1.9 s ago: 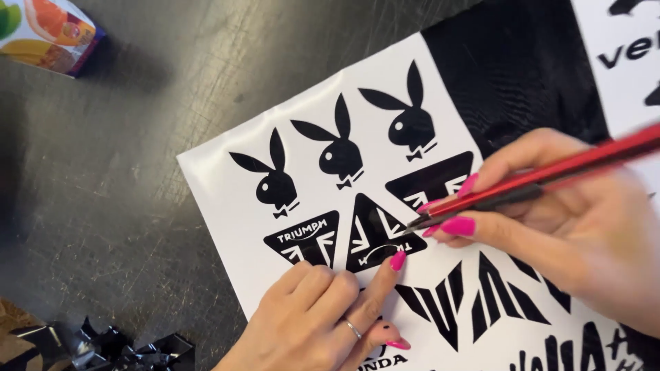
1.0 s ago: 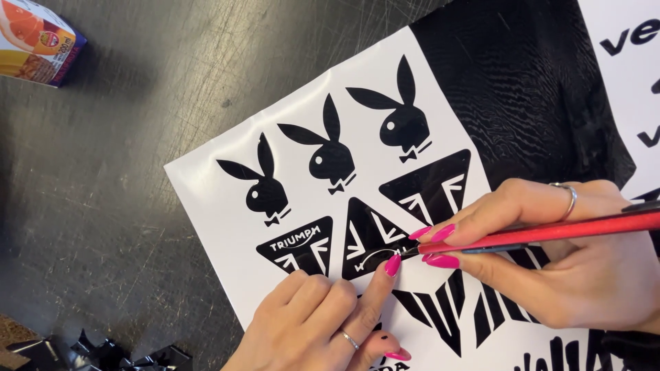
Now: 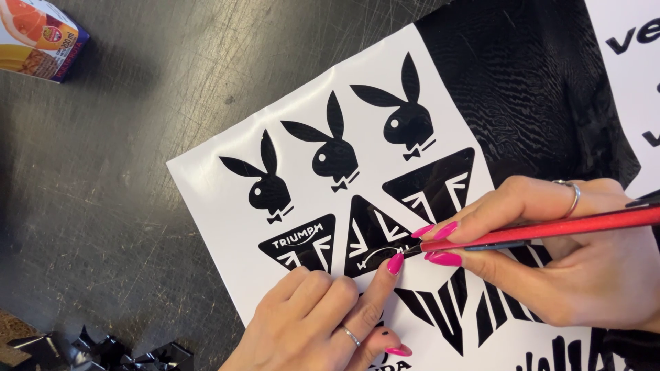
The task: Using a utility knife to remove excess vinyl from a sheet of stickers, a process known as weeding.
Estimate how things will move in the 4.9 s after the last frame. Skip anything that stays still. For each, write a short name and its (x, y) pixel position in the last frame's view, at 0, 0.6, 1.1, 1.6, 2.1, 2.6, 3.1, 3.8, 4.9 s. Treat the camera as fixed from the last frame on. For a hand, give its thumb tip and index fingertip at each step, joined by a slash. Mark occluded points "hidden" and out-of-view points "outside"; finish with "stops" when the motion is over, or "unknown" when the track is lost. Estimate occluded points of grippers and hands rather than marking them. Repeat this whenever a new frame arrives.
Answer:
red and black utility knife: (557, 230) (564, 274) (567, 214) (564, 219) (567, 221) (574, 214) (568, 213) (574, 213) (572, 206)
right hand: (452, 254)/(452, 240) (442, 268)/(441, 255) (455, 239)/(454, 223) (451, 244)/(451, 229) (453, 243)/(450, 231) (450, 241)/(456, 228) (447, 242)/(450, 228) (451, 243)/(453, 228) (446, 246)/(448, 223)

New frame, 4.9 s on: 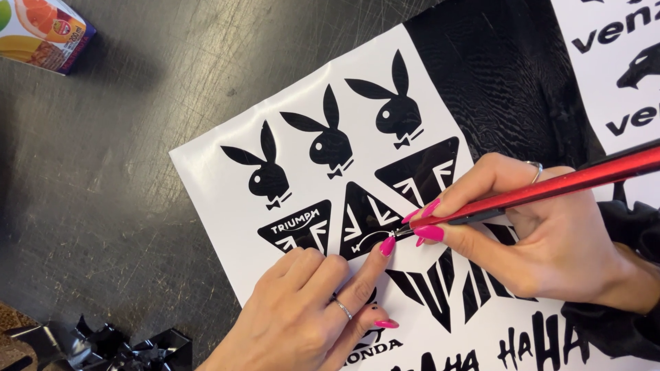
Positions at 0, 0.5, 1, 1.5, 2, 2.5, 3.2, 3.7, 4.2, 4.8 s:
red and black utility knife: (542, 192) (546, 189) (544, 191) (541, 192) (545, 187) (542, 178) (543, 167) (544, 164) (540, 180) (540, 186)
left hand: (384, 309)/(387, 247) (384, 313)/(380, 243) (385, 313)/(382, 249) (383, 313)/(383, 249) (385, 313)/(382, 245) (387, 308)/(384, 241) (385, 312)/(384, 244) (372, 288)/(366, 244) (369, 298)/(383, 257) (372, 287)/(389, 245)
right hand: (432, 232)/(434, 211) (433, 231)/(439, 212) (434, 231)/(439, 211) (430, 231)/(435, 212) (435, 228)/(441, 205) (430, 225)/(439, 204) (423, 216)/(436, 203) (429, 221)/(441, 199) (427, 220)/(445, 210) (425, 217)/(445, 211)

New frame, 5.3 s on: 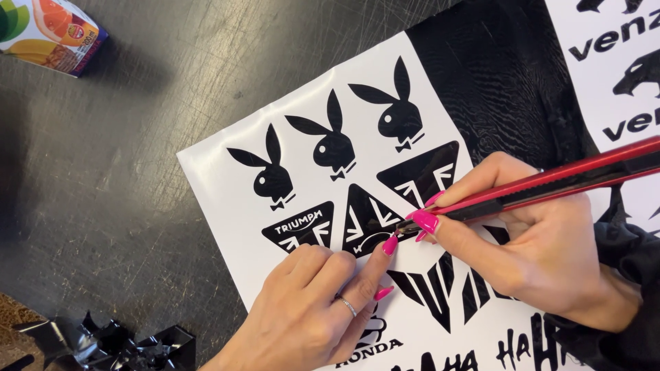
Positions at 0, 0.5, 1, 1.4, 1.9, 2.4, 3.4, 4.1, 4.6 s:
red and black utility knife: (538, 189) (539, 188) (545, 185) (544, 184) (549, 183) (550, 181) (556, 181) (538, 183) (581, 134)
left hand: (375, 289)/(390, 245) (371, 289)/(388, 247) (375, 282)/(391, 242) (375, 285)/(391, 245) (386, 293)/(395, 230) (391, 318)/(391, 254) (376, 280)/(358, 289) (374, 264)/(354, 280) (354, 272)/(345, 275)
right hand: (426, 219)/(445, 213) (427, 218)/(443, 211) (425, 219)/(446, 214) (427, 220)/(446, 214) (425, 220)/(442, 216) (426, 219)/(447, 216) (427, 218)/(445, 215) (425, 215)/(445, 209) (473, 173)/(478, 164)

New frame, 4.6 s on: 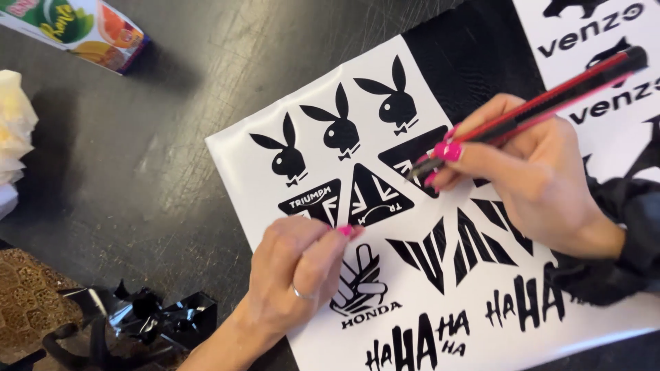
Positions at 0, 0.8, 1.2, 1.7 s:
red and black utility knife: (530, 113) (494, 141) (499, 176) (462, 121)
left hand: (352, 233)/(343, 229) outside/(122, 339) outside (193, 296)/(188, 287)
right hand: (448, 149)/(453, 142) (458, 150)/(464, 133) (428, 181)/(435, 169) (396, 152)/(407, 138)

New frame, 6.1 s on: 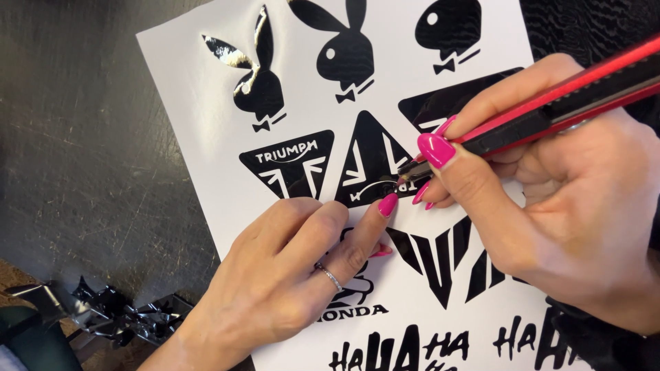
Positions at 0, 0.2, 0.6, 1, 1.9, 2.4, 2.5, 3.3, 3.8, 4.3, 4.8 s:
red and black utility knife: hidden (562, 111) (596, 101) (615, 99) (647, 82) (641, 81) outside (562, 129) (552, 143) (551, 152) (565, 185)
left hand: (357, 223)/(383, 199) (361, 223)/(387, 201) (372, 223)/(386, 204) (369, 229)/(392, 203) (395, 195)/(408, 177) (382, 194)/(396, 189) (342, 211)/(332, 206) (345, 278)/(386, 215) (328, 274)/(382, 217) (333, 270)/(382, 217) (338, 268)/(382, 218)

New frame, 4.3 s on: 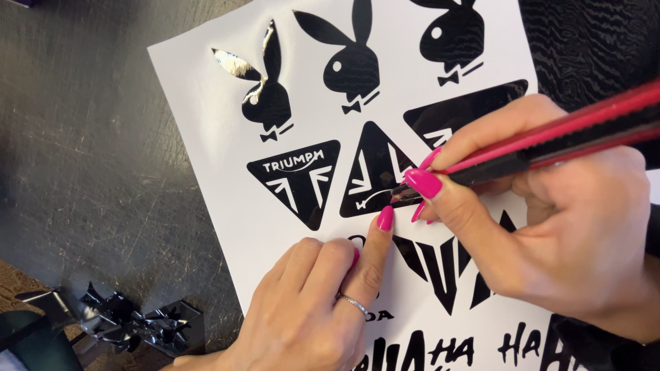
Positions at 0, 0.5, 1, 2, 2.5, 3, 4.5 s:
red and black utility knife: (549, 147) (562, 180) (558, 180) (600, 176) (617, 178) outside (579, 115)
left hand: (334, 268)/(382, 214) (339, 265)/(382, 215) (330, 276)/(379, 212) (332, 280)/(382, 213) (339, 276)/(386, 211) (373, 282)/(400, 208) (318, 245)/(350, 233)
right hand: (422, 168)/(430, 180) (422, 193)/(442, 174) (421, 187)/(441, 178) (436, 187)/(457, 164) (444, 192)/(441, 179) (468, 160)/(466, 175) (436, 169)/(445, 162)

